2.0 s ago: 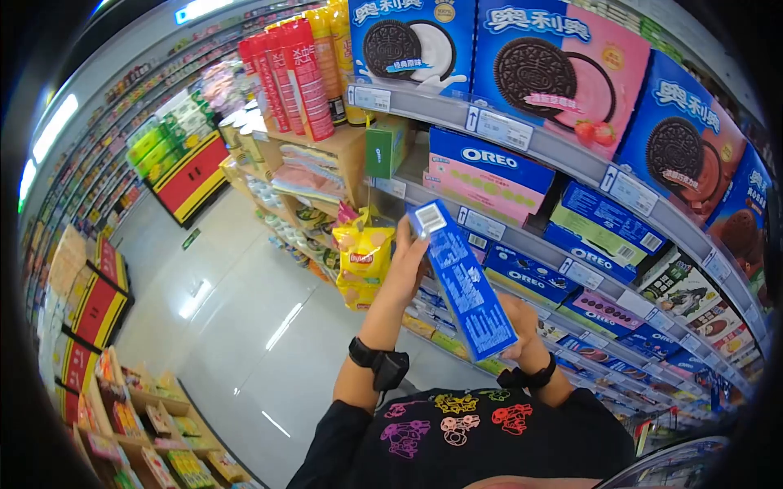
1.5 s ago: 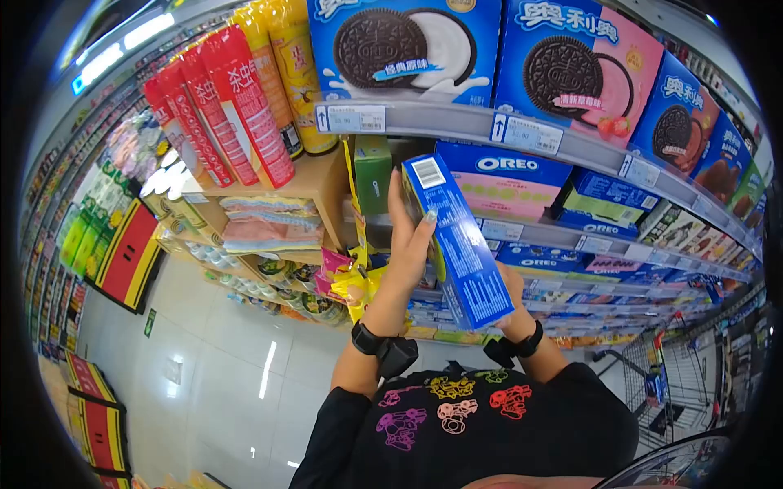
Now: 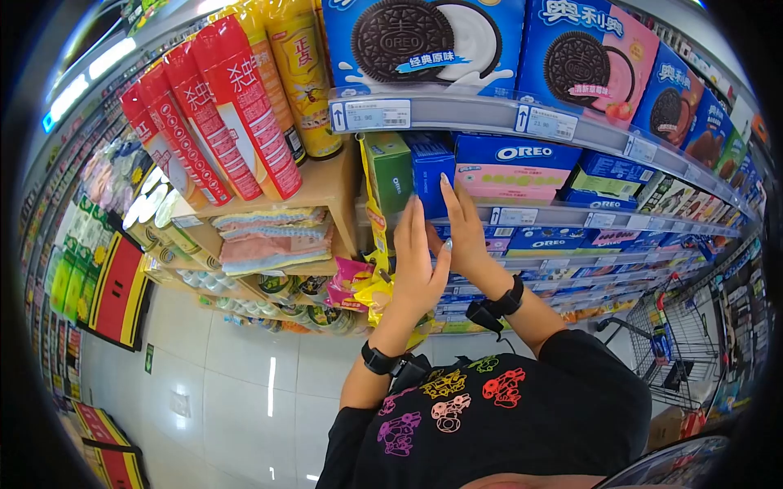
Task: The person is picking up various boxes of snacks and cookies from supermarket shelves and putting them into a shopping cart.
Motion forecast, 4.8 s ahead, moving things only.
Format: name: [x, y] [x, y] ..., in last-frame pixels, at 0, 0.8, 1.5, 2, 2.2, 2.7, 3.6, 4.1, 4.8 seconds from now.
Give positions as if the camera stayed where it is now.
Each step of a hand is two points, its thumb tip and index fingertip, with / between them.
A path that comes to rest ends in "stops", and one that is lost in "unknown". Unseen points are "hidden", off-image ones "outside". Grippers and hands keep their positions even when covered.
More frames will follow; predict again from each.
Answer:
blue and pink strawberry Oreo box: [661, 349] [661, 349] [661, 349] [661, 349] [661, 349] [661, 349] [661, 350] [663, 348] [712, 315]
left hand: [441, 247]/[418, 202] [467, 253]/[441, 223] [623, 316]/[623, 316] [658, 359]/[656, 362] [674, 342]/[673, 343] [677, 329]/[675, 331] [672, 329]/[660, 333] [671, 330]/[662, 336] [711, 311]/[712, 301]
right hand: [435, 225]/[445, 182] [463, 261]/[459, 226] [621, 321]/[620, 318] [657, 371]/[652, 375] [669, 356]/[667, 359] [691, 342]/[687, 345] [678, 354]/[672, 359] [682, 352]/[676, 354] [726, 330]/[728, 325]

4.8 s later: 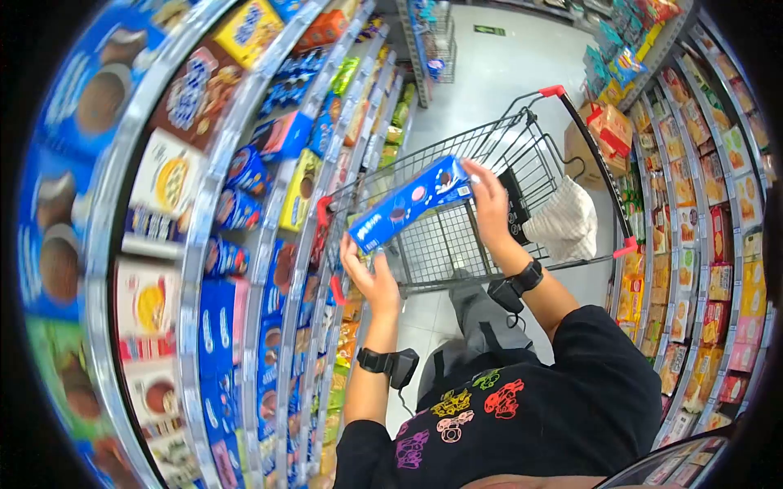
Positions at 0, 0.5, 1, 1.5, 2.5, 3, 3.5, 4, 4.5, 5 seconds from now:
blue and pink strawberry Oreo box: [410, 204] [378, 387] [435, 348] [391, 384] [431, 339] [445, 345] [440, 319] [373, 384] outside outside
left hand: [379, 253]/[357, 240] outside outside outside [388, 343]/[385, 306] [425, 347]/[398, 313] [392, 324]/[410, 301] [367, 414]/[369, 399] outside outside
right hand: [474, 184]/[469, 163] [539, 359]/[482, 246] [536, 286]/[482, 292] [596, 379]/[557, 274] [453, 481]/outside [466, 476]/outside [475, 437]/[488, 452] [414, 477]/[377, 460] outside outside

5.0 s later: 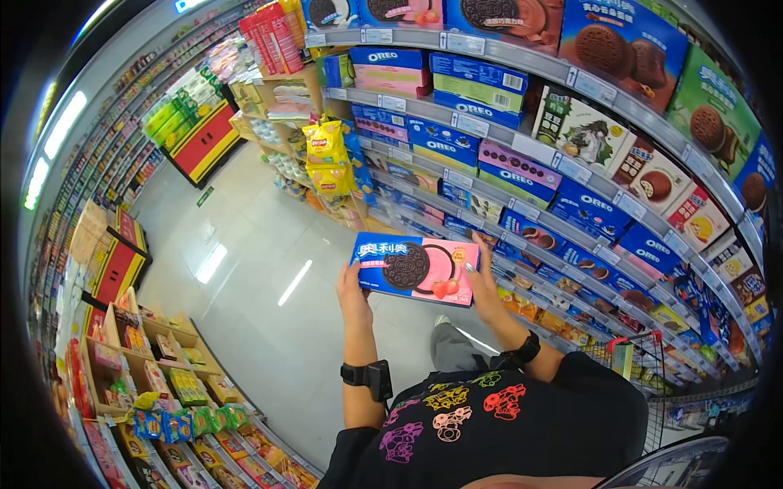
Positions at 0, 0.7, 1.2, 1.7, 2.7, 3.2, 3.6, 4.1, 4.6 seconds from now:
blue and pink strawberry Oreo box: [415, 269] [460, 171] [500, 210] [597, 351] [713, 360] [724, 345] [723, 337] [721, 325] [717, 326]
left hand: [357, 262]/[361, 259] [411, 163]/[415, 162] [468, 192]/[472, 196] [588, 313]/[584, 316] [713, 342]/[709, 353] [722, 332]/[718, 343] [720, 329]/[717, 339] [718, 321]/[716, 329] [711, 321]/[710, 324]
right hand: [467, 266]/[476, 235] [490, 180]/[515, 155] [520, 222]/[552, 216] [611, 376]/[619, 386] [711, 386]/[712, 394] [728, 365]/[727, 374] [729, 353]/[727, 361] [726, 334]/[723, 340] [724, 334]/[720, 344]

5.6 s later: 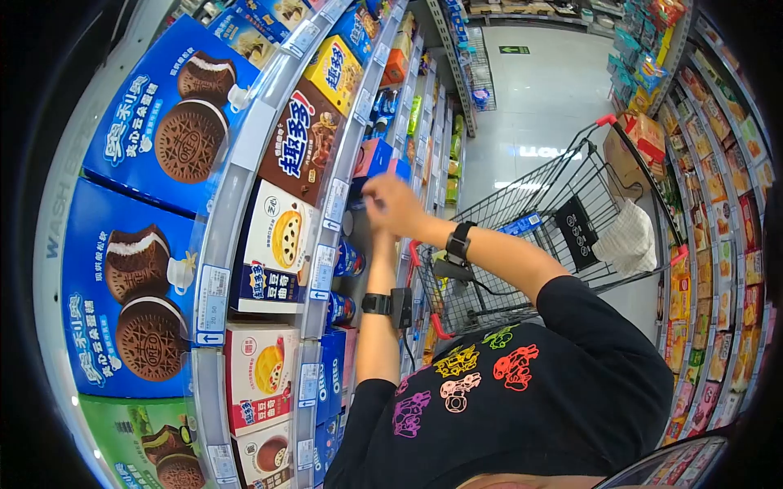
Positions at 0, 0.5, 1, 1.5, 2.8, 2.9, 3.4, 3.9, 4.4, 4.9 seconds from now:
wire shopping cart with red corners: [538, 232] [538, 232] [538, 232] [538, 232] [538, 232] [538, 232] [538, 232] [561, 234] [572, 246] [562, 255]
left hand: [394, 208]/[375, 200] [375, 258]/[368, 245] [378, 258]/[367, 243] [386, 259]/[363, 250] [387, 250]/[356, 246] [388, 249]/[356, 249] [400, 270]/[386, 260] [523, 303]/[521, 305] [536, 325]/[533, 330] [524, 340]/[520, 341]
right hand: [370, 204]/[369, 189] [345, 236]/[338, 218] [349, 239]/[349, 218] [358, 241]/[360, 214] [360, 243]/[362, 213] [361, 243]/[363, 213] [375, 240]/[369, 218] [533, 307]/[540, 309] [554, 320]/[561, 320] [567, 322]/[573, 317]

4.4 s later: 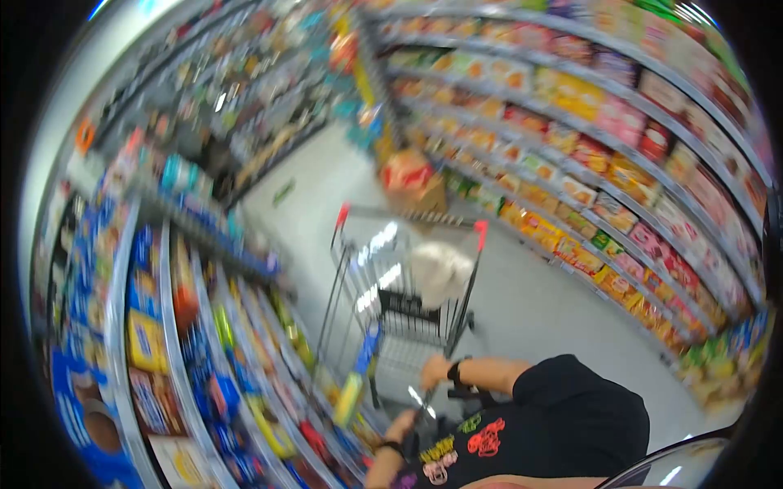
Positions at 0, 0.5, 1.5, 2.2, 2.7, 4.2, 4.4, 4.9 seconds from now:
green and yellow Oreo box: [350, 397] [350, 397] [340, 394] [329, 376] [341, 324] outside hidden hidden
wire shopping cart with red corners: [394, 324] [391, 337] [362, 339] stops
left hand: [420, 401]/[425, 404] [432, 413]/[434, 414] [343, 412]/[335, 416] [326, 383]/[307, 387] [374, 332]/[357, 317] unknown
right hand: [428, 386]/[435, 379] [436, 378]/[440, 368] [346, 379]/[343, 367] [348, 368]/[345, 352] [354, 341]/[356, 324] outside outside outside

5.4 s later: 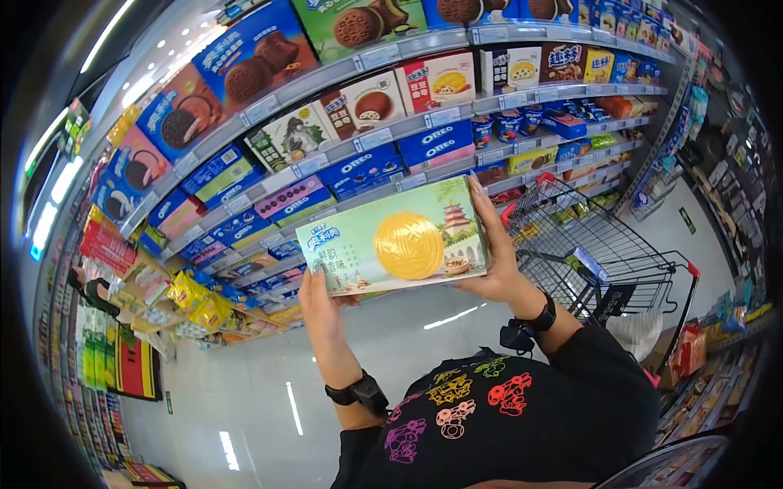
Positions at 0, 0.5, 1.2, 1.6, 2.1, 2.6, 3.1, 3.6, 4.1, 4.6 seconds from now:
green and yellow Oreo box: [391, 238] [431, 247] [461, 203] [462, 204] [468, 248] [368, 292] [368, 298] [390, 278] [395, 278] [388, 284]
left hand: [317, 269]/[333, 262] [379, 250]/[398, 246] [384, 239]/[383, 214] [390, 243]/[383, 216] [430, 236]/[459, 233] [408, 241]/[427, 229] [392, 258]/[410, 241] [401, 261]/[421, 242] [408, 258]/[430, 245] [397, 268]/[422, 257]
right hand: [451, 278]/[473, 193] [442, 294]/[468, 201] [526, 204]/[531, 162] [537, 199]/[527, 175] [499, 291]/[479, 221] [417, 307]/[395, 271] [427, 312]/[389, 280] [453, 288]/[417, 258] [458, 290]/[420, 261] [442, 305]/[411, 270]

